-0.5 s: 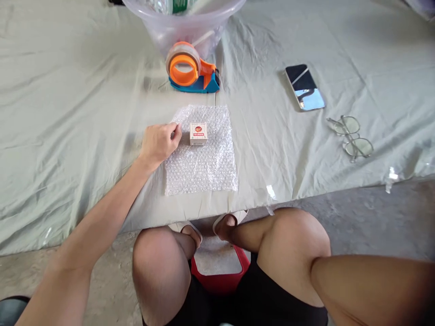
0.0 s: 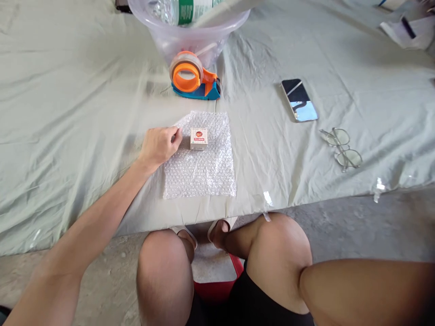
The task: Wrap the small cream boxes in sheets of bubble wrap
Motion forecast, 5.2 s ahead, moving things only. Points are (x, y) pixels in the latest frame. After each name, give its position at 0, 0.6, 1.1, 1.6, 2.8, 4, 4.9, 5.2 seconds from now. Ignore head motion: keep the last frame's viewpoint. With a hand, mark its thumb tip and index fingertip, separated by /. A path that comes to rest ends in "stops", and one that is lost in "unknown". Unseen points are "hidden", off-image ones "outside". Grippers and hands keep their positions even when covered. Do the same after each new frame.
clear bubble wrap sheet: (200, 157) (200, 157) (200, 157) (200, 157) (194, 161) (194, 162) (194, 164) (194, 168)
left hand: (179, 132)/(170, 144) (178, 135)/(173, 145) (174, 137)/(174, 133) (176, 143)/(169, 120) (172, 141)/(167, 117) (191, 138)/(195, 134) (195, 139)/(193, 130) (190, 141)/(193, 141)

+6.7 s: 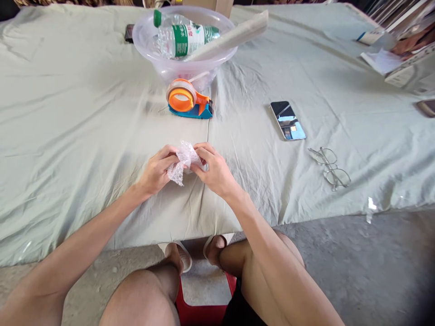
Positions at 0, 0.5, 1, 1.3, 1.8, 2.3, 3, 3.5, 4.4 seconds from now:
clear bubble wrap sheet: (184, 162) (184, 156) (181, 157) (184, 155) (187, 120) (191, 125) (194, 131) stops
left hand: (185, 162)/(182, 166) (185, 156)/(180, 161) (185, 159)/(170, 140) (185, 153)/(173, 140) (187, 117)/(176, 115) (187, 122)/(192, 122) (202, 140)/(193, 116) (199, 138)/(192, 123) (198, 140)/(190, 124)
right hand: (191, 165)/(190, 162) (187, 163)/(191, 162) (192, 161)/(192, 154) (188, 165)/(191, 159) (185, 129)/(189, 112) (193, 133)/(189, 109) (192, 143)/(186, 121) (192, 145)/(189, 121) (259, 233)/(247, 232)

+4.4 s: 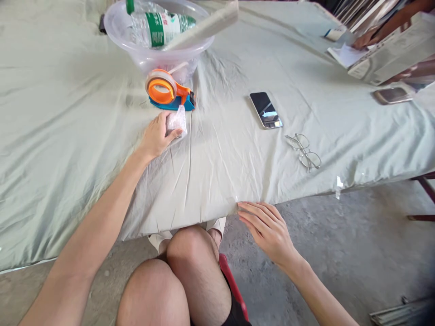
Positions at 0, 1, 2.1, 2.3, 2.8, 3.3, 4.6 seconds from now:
small strip of clear tape: (239, 207) hidden (170, 115) hidden hidden hidden hidden
left hand: (182, 130)/(173, 115) (183, 131)/(174, 119) (184, 132)/(174, 119) (185, 131)/(173, 119) (182, 130)/(174, 117) (185, 135)/(175, 114) (173, 122)/(172, 111)

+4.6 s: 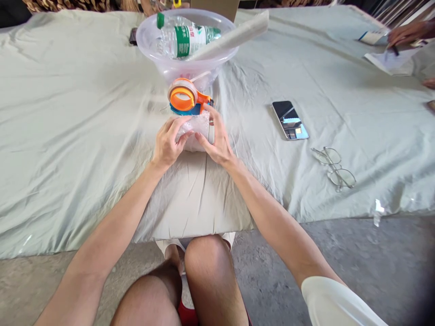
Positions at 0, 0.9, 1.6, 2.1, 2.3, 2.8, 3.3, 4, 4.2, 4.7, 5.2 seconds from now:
clear bubble wrap sheet: (194, 131) (196, 136) stops
small strip of clear tape: hidden hidden (201, 130) (200, 127) (200, 127) (225, 119) (237, 111) (259, 234) (245, 222) (258, 237) (244, 226)
left hand: (193, 130)/(191, 119) (188, 133)/(195, 116) (189, 132)/(195, 116) (191, 135)/(198, 113) (191, 133)/(196, 112) (188, 130)/(198, 117) (188, 131)/(197, 124) (187, 131)/(196, 124) (186, 131)/(195, 123) (187, 130)/(197, 125) (189, 130)/(197, 127)
right hand: (195, 132)/(196, 105) (196, 133)/(187, 131) (200, 124)/(199, 128) (194, 125)/(196, 129) (198, 123)/(198, 128) (234, 109)/(228, 116) (245, 108)/(237, 113) (257, 217)/(258, 223) (259, 214)/(252, 216) (258, 229)/(259, 235) (251, 228)/(244, 232)

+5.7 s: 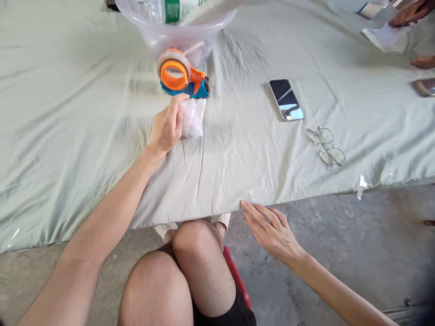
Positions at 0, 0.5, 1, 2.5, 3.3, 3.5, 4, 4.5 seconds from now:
small white cream box with red logo: hidden hidden (185, 124) (232, 96) (231, 96) (232, 97) (223, 91) (209, 98)
clear bubble wrap sheet: (193, 118) (185, 115) (182, 133) (192, 137) stops
left hand: (182, 107)/(190, 100) (161, 104)/(167, 91) (142, 83)/(166, 107) (169, 131)/(177, 118) (165, 132)/(173, 123) stops
right hand: (246, 215)/(240, 212) (228, 113)/(214, 103) (196, 141)/(194, 145) (227, 104)/(228, 82) (217, 105)/(217, 87) (224, 107)/(233, 82) (209, 101)/(224, 81) (201, 109)/(213, 80)

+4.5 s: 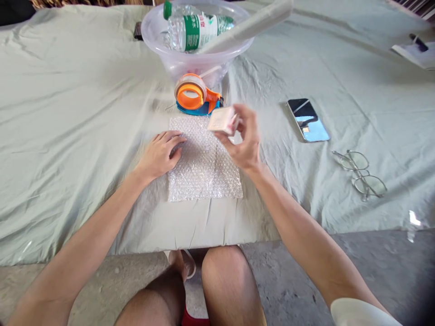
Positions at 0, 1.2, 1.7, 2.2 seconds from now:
small white cream box with red logo: (224, 120) (202, 141) stops
left hand: (178, 148)/(186, 141) (175, 151)/(179, 123) (180, 151)/(182, 129) (178, 150)/(182, 129)
right hand: (215, 131)/(229, 102) (230, 129)/(224, 108) (205, 151)/(200, 120) (228, 123)/(211, 121)

